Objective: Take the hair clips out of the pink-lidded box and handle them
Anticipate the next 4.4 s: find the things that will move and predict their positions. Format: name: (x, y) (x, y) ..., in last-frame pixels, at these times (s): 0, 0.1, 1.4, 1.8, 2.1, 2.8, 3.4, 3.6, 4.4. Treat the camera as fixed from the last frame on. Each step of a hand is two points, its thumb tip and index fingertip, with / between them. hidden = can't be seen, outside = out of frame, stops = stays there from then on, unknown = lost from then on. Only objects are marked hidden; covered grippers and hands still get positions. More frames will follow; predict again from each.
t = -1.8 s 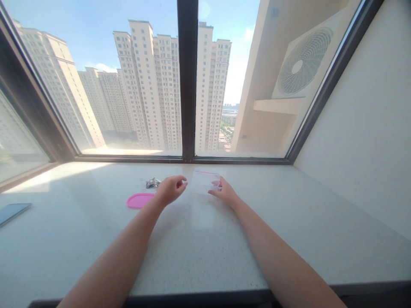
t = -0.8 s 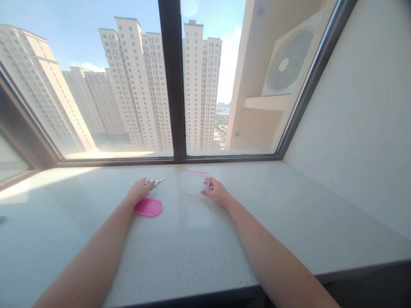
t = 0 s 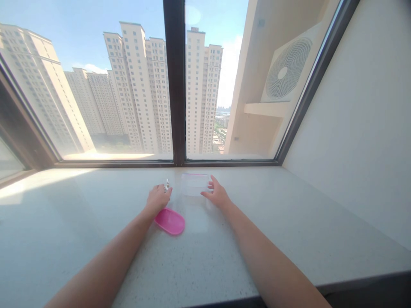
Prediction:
pink oval lid: (167, 221) (169, 222) (196, 224) stops
bunch of metal hair clips: (165, 190) (166, 190) (170, 199) (170, 200) (171, 202) (173, 204) (172, 205) (173, 206) (179, 208)
right hand: (202, 193)/(210, 175) (204, 190)/(211, 174) (199, 206)/(194, 205) (203, 194)/(210, 179) (200, 194)/(203, 184) (206, 188)/(206, 190) (175, 222)/(169, 219) unknown

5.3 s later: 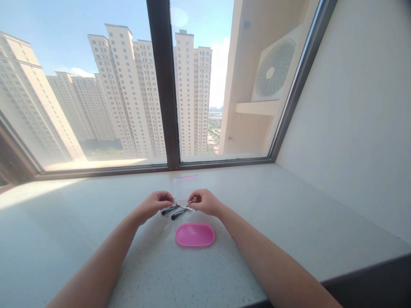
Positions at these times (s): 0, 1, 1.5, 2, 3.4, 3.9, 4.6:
gold metal hair clip: (173, 200) (179, 204) (179, 203) (177, 203) (177, 206) stops
left hand: (174, 204)/(174, 204) (184, 208)/(180, 209) (182, 211)/(179, 210) (180, 214)/(180, 211) (179, 217)/(181, 213) stops
right hand: (190, 207)/(188, 205) (193, 215)/(190, 212) (193, 218)/(190, 213) (193, 217)/(190, 213) (196, 220)/(190, 215) stops

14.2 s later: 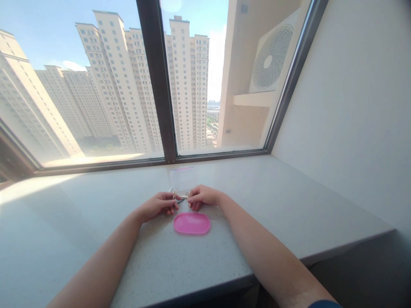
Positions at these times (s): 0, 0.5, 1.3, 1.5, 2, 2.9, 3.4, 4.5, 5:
right hand: (187, 204)/(190, 204) (189, 204)/(190, 203) (187, 201)/(189, 203) (186, 196)/(188, 202) (188, 194)/(184, 198) (192, 203)/(185, 199) (194, 203)/(184, 200) (189, 203)/(191, 198) (188, 202)/(192, 201)

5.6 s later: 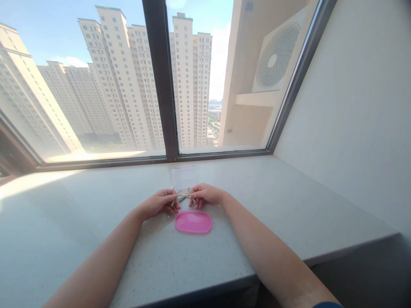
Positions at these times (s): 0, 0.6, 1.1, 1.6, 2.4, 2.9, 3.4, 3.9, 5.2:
left hand: (180, 196)/(178, 201) (178, 204)/(177, 201) (177, 207)/(178, 199) stops
right hand: (189, 198)/(192, 200) (192, 204)/(194, 200) (194, 205)/(190, 198) stops

